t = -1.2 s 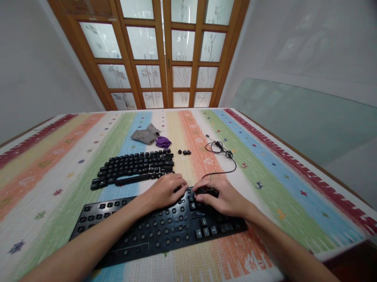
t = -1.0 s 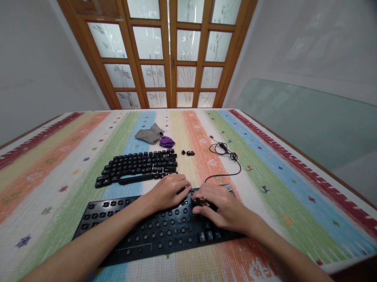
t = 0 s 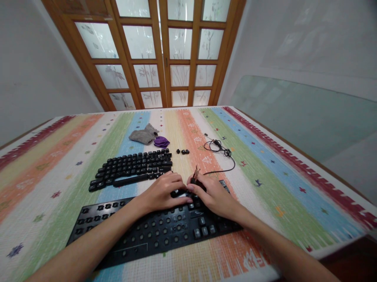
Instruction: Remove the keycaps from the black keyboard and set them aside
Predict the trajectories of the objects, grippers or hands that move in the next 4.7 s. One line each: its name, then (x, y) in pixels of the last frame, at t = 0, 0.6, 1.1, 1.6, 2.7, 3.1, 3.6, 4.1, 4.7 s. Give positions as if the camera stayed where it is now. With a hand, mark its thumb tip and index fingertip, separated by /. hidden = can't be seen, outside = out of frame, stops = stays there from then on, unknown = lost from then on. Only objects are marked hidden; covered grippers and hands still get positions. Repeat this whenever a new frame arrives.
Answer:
wire keycap puller: (194, 179) (201, 174) (202, 174) (205, 173) (208, 180) (205, 187) (209, 194) (201, 180) (204, 168)
black keycap: (188, 192) (188, 188) (187, 187) (178, 159) (178, 154) stops
left hand: (191, 201)/(186, 194) (190, 195)/(188, 192) (186, 191)/(186, 189) (178, 162)/(174, 161) (178, 156)/(175, 156) (185, 169)/(181, 170) (190, 181)/(184, 187) stops
right hand: (188, 185)/(188, 189) (194, 178)/(194, 183) (194, 178)/(193, 182) (195, 181)/(197, 185) (197, 192)/(199, 191) (193, 199)/(195, 196) (193, 202)/(196, 201) (193, 191)/(195, 188) (195, 174)/(199, 178)

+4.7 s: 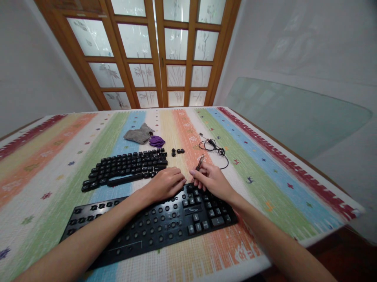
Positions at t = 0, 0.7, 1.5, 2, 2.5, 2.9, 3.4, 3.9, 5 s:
wire keycap puller: (199, 166) (200, 168) (200, 171) (198, 172) (200, 168) (199, 172) (200, 173) (201, 172) (209, 172)
black keycap: (190, 186) (187, 182) (184, 181) (187, 177) (185, 175) (183, 167) (181, 162) (179, 153) (179, 155)
left hand: (185, 181)/(182, 187) (189, 191)/(193, 176) (189, 188)/(190, 174) (187, 183)/(189, 177) (184, 179)/(191, 177) (183, 171)/(187, 169) (180, 165)/(181, 166) (179, 154)/(179, 155) (187, 181)/(184, 186)
right hand: (189, 172)/(193, 177) (194, 172)/(193, 171) (196, 173)/(193, 171) (192, 176)/(190, 175) (195, 171)/(193, 171) (193, 176)/(191, 175) (192, 176)/(191, 177) (192, 175)/(192, 177) (197, 181)/(200, 184)

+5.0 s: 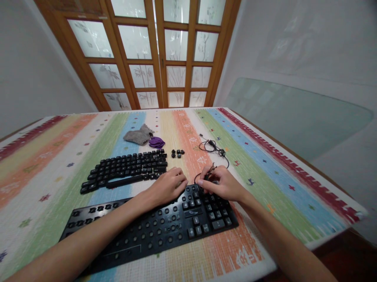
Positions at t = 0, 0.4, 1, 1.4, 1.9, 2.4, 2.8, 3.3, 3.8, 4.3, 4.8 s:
wire keycap puller: (209, 174) (204, 182) (197, 173) (201, 168) (202, 168) (200, 171) stops
black keycap: hidden hidden hidden (193, 188) (191, 185) (189, 186) (190, 185) (189, 184) (190, 184) (189, 182) (186, 174)
left hand: (187, 183)/(184, 188) (187, 182)/(186, 188) (187, 182)/(185, 188) (188, 184)/(189, 185) (190, 191)/(192, 185) (190, 190)/(189, 185) (192, 191)/(188, 186) (192, 190)/(190, 185) (191, 186)/(190, 186) (191, 186)/(193, 183) (189, 183)/(192, 175)
right hand: (197, 182)/(200, 186) (194, 193)/(196, 191) (188, 186)/(193, 185) (191, 176)/(195, 179) (193, 174)/(195, 176) (191, 175)/(193, 176) (193, 174)/(195, 175) stops

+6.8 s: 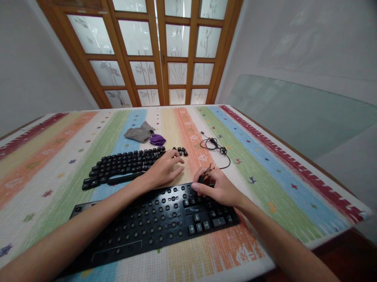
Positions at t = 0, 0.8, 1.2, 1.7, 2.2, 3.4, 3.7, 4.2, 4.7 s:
wire keycap puller: (203, 178) (194, 185) (197, 172) (204, 173) (202, 177) (201, 174) (201, 175) (204, 172) (203, 176)
black keycap: hidden hidden (185, 194) (188, 190) (183, 189) (183, 184) (182, 184) (179, 165) (175, 158)
left hand: (183, 168)/(185, 166) (183, 183)/(183, 189) (183, 182)/(183, 187) (187, 197)/(191, 180) (186, 197)/(189, 184) (184, 187)/(188, 184) (183, 186)/(184, 184) (180, 167)/(178, 166) (174, 161)/(172, 161)
right hand: (191, 187)/(194, 187) (181, 199)/(187, 201) (183, 181)/(189, 185) (194, 177)/(196, 178) (191, 180)/(192, 183) (191, 176)/(194, 180) (192, 177)/(193, 180) (195, 173)/(196, 176) (193, 180)/(193, 182)

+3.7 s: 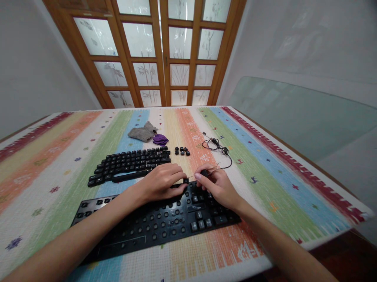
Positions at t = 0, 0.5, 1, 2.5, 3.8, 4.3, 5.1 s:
wire keycap puller: (204, 173) (207, 170) (206, 174) (203, 188) (205, 171) (202, 173) (203, 173)
black keycap: (186, 181) (183, 163) (178, 157) stops
black keycap: hidden hidden hidden hidden (193, 187) (191, 186) (187, 180)
left hand: (186, 183)/(186, 182) (183, 166)/(181, 164) (177, 160)/(175, 161) (186, 181)/(183, 186) (183, 183)/(190, 178) (191, 188)/(190, 184) (189, 183)/(188, 180)
right hand: (195, 175)/(195, 178) (198, 172)/(199, 174) (196, 178)/(196, 180) (192, 200)/(195, 200) (196, 173)/(198, 176) (193, 177)/(195, 178) (194, 177)/(195, 178)

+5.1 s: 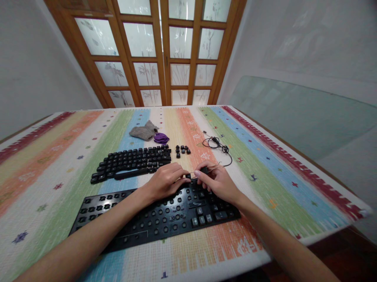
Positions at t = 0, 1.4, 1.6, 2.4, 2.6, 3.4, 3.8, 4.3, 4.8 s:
wire keycap puller: (203, 170) (209, 170) (210, 173) (212, 179) (209, 184) (206, 164) (209, 169) (212, 169) (212, 169)
black keycap: (188, 176) (184, 155) stops
black keycap: hidden hidden hidden hidden hidden (199, 184) (197, 180) (196, 176) (195, 176)
left hand: (189, 180)/(188, 177) (183, 159)/(181, 157) (183, 158)/(181, 157) (184, 157)/(182, 157) (184, 157)/(182, 156) (192, 180)/(187, 183) (201, 188)/(199, 178) (197, 181)/(196, 176) (196, 181)/(196, 177)
right hand: (194, 174)/(196, 175) (197, 175)/(201, 178) (197, 183)/(202, 184) (202, 192)/(207, 191) (200, 200)/(205, 198) (195, 173)/(201, 179) (200, 174)/(202, 176) stops

